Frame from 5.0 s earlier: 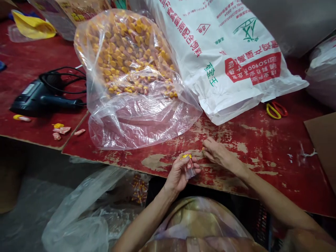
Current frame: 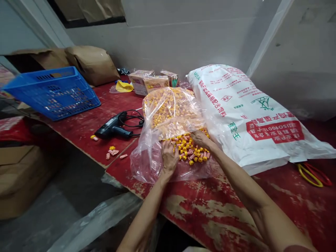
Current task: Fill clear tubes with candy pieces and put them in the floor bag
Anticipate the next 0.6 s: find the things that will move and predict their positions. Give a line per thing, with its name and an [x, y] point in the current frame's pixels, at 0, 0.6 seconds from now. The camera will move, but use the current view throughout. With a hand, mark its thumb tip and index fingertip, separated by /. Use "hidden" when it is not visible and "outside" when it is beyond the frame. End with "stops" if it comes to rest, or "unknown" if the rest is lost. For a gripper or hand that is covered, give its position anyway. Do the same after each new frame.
left hand: [175, 147]/[177, 143] [188, 167]/[188, 164]

